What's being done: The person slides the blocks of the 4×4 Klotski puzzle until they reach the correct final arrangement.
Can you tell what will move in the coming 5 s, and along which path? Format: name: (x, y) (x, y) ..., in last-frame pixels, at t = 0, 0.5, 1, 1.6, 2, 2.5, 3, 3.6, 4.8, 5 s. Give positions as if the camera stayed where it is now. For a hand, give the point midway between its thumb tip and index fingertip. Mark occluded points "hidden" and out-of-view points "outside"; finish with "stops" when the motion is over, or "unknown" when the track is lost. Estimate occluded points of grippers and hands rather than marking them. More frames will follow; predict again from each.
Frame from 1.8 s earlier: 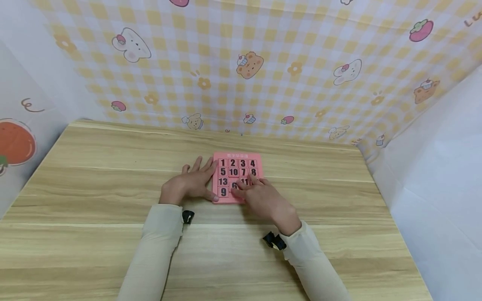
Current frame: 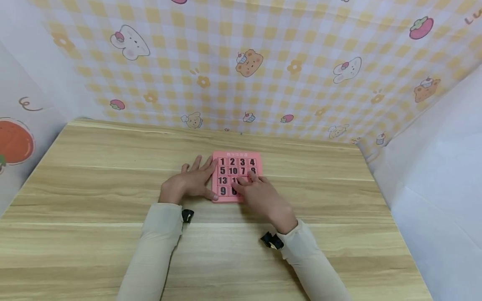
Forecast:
pink number 11 tile: (235, 181) (233, 181) (233, 181) (233, 181) (233, 181) (233, 181) (233, 181) (233, 175) (233, 171) (233, 171)
pink number 10 tile: (233, 171) (233, 171) (233, 171) (233, 171) (236, 171) (241, 171) stops
right hand: (234, 189) (241, 178) (240, 185) (237, 183) unknown

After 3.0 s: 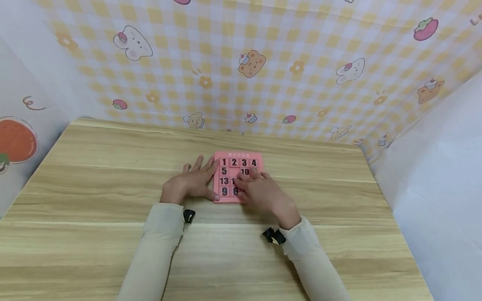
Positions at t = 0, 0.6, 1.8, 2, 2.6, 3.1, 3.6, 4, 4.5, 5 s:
pink number 6 tile: (236, 191) (236, 191) (236, 192) (235, 191) (236, 181) stops
right hand: (233, 188) (230, 185) (230, 201) (231, 200) (229, 191) (245, 188) (244, 204) (240, 204) (242, 202) (232, 205)

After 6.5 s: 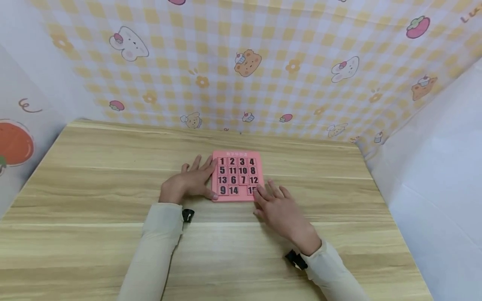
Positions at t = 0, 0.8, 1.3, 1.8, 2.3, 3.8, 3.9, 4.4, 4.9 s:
pink number 12 tile: (254, 180) (253, 180) (254, 180) (254, 187) (255, 190) (255, 190) hidden hidden hidden
right hand: (251, 202) (249, 192) (247, 191) (248, 198) (251, 193) (244, 185) (240, 184) (225, 182) (233, 181)

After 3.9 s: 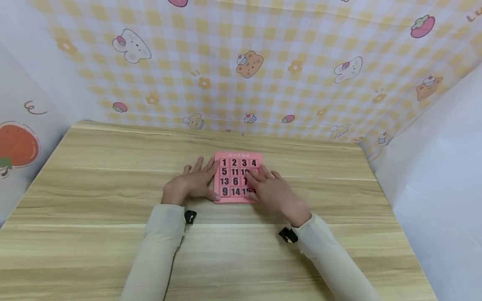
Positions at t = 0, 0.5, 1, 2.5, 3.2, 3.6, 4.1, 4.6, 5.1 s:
pink number 6 tile: (236, 181) (236, 181) (236, 181) (235, 172) stops
pink number 11 tile: (235, 172) (235, 172) (242, 172) stops
pink number 10 tile: (245, 172) (245, 172) (252, 172) stops
right hand: (242, 185) (227, 183) (235, 182) (229, 185) (242, 193) (233, 192) (218, 193) (218, 193) (223, 192)

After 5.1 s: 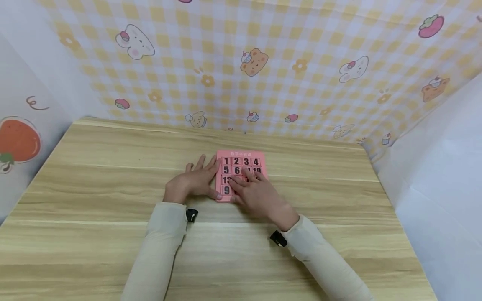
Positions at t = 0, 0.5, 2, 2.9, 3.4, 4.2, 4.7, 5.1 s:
pink number 13 tile: (227, 180) (228, 180) (237, 180) (237, 180) (238, 180) (227, 190) stops
right hand: (225, 191) (225, 191) (230, 198) (251, 184) (233, 182) (224, 186) (234, 178) (247, 172)

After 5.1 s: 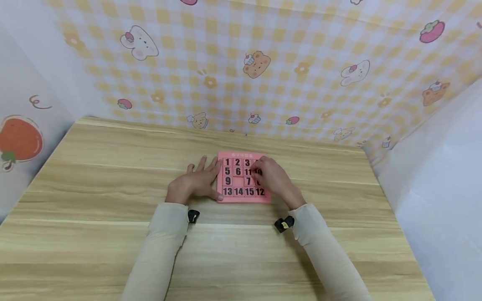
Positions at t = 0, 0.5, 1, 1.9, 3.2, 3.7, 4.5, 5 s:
pink number 11 tile: (248, 172) (249, 172) (248, 172) (249, 173) (239, 181) stops
pink number 7 tile: (249, 181) (249, 181) (249, 181) (249, 181) (249, 181) (249, 180) (248, 172) (248, 171)
right hand: (248, 173) (246, 172) (246, 172) (246, 170) (250, 179) (245, 181) (248, 174) (260, 173)

